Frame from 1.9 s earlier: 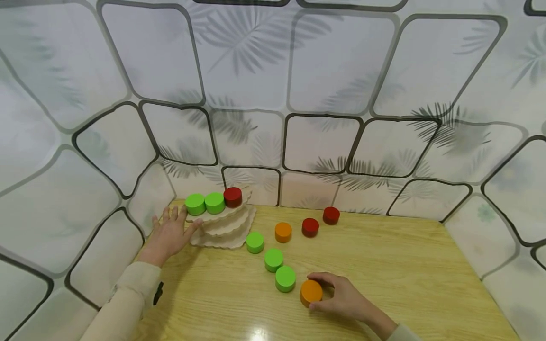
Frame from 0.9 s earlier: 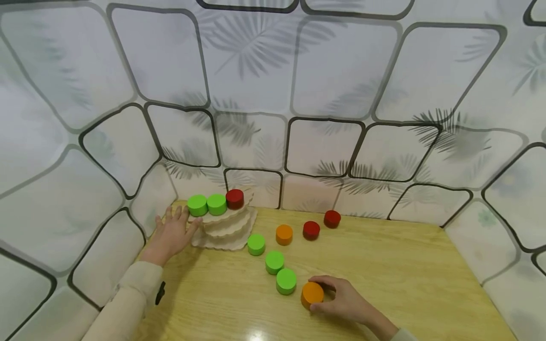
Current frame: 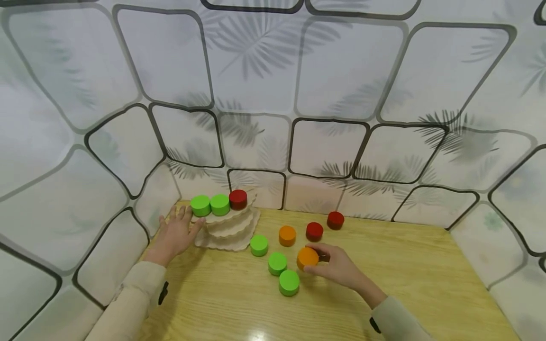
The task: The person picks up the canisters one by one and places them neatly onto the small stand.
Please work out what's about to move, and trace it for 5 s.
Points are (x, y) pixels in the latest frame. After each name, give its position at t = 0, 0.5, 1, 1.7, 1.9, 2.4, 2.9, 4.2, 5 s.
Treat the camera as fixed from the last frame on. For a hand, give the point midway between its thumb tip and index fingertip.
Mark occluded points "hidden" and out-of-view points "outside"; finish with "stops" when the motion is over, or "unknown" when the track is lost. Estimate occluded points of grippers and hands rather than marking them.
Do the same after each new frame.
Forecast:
orange canister: (307, 259) (294, 237) (285, 216) (275, 203) (270, 199) (264, 191) (259, 191) (249, 186) (248, 186)
right hand: (304, 256) (291, 235) (282, 215) (272, 202) (267, 198) (261, 190) (256, 189) (251, 185) (249, 185)

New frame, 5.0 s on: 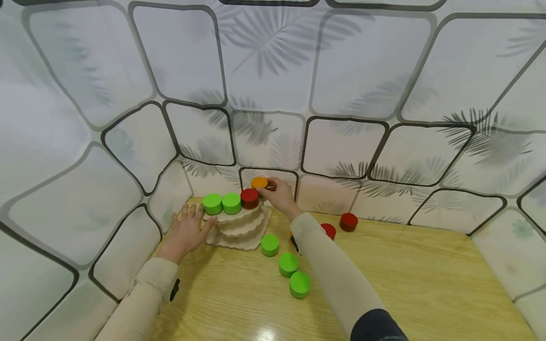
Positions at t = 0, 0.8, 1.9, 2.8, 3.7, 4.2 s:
right hand: (261, 184) (270, 184) (294, 240) (298, 282) stops

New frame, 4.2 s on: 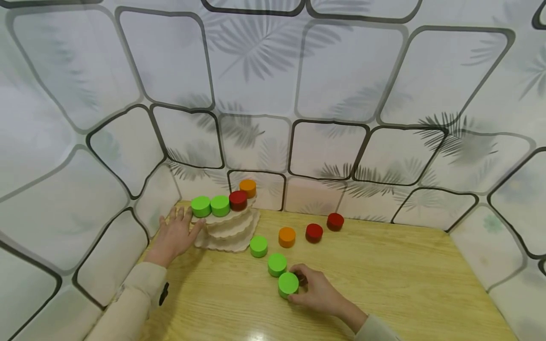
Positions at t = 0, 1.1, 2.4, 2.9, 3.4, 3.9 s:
green canister: (288, 285) (259, 263) (231, 239) (229, 234) (227, 232) (224, 231)
right hand: (287, 284) (258, 263) (231, 239) (227, 233) (226, 232) (224, 230)

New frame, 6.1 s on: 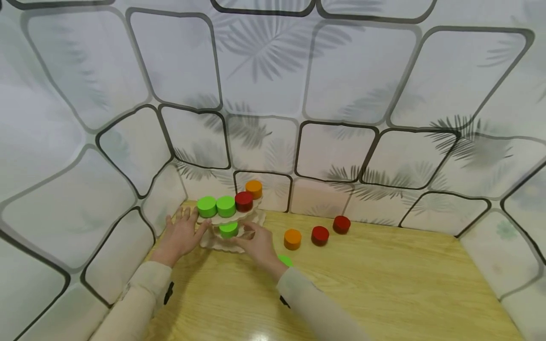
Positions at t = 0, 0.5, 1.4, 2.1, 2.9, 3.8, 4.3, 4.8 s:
green canister: (286, 261) (286, 261) (286, 261) (283, 267) (283, 267) (271, 249) (260, 240) (255, 234)
right hand: (236, 229) (256, 233) (276, 252) (279, 262) (281, 264) (268, 246) (257, 237) (253, 232)

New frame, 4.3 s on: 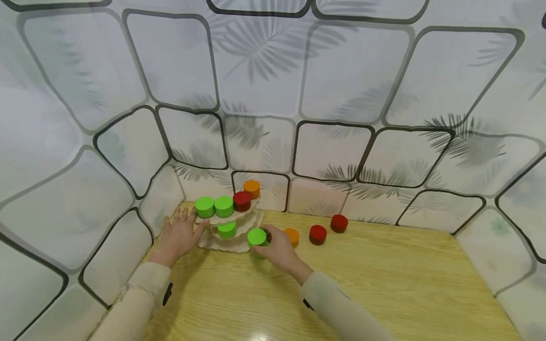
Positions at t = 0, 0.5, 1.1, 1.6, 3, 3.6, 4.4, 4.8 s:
green canister: (257, 239) (253, 233) (249, 229) (245, 226) (242, 221) stops
right hand: (255, 237) (251, 232) (247, 229) (243, 225) (241, 222) stops

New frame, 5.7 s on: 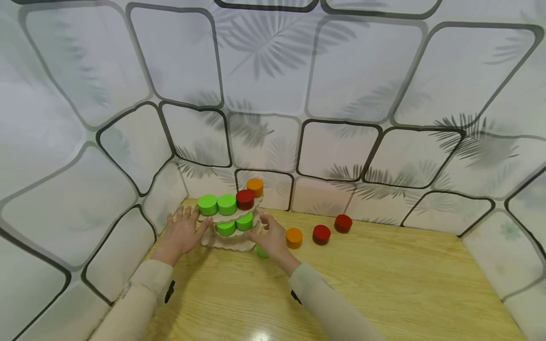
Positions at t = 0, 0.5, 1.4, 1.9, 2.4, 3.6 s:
green canister: (262, 252) (262, 252) (265, 247) (264, 247) (265, 246) (265, 226)
right hand: (253, 224) (263, 232) (265, 245) (265, 245) (266, 244) (265, 223)

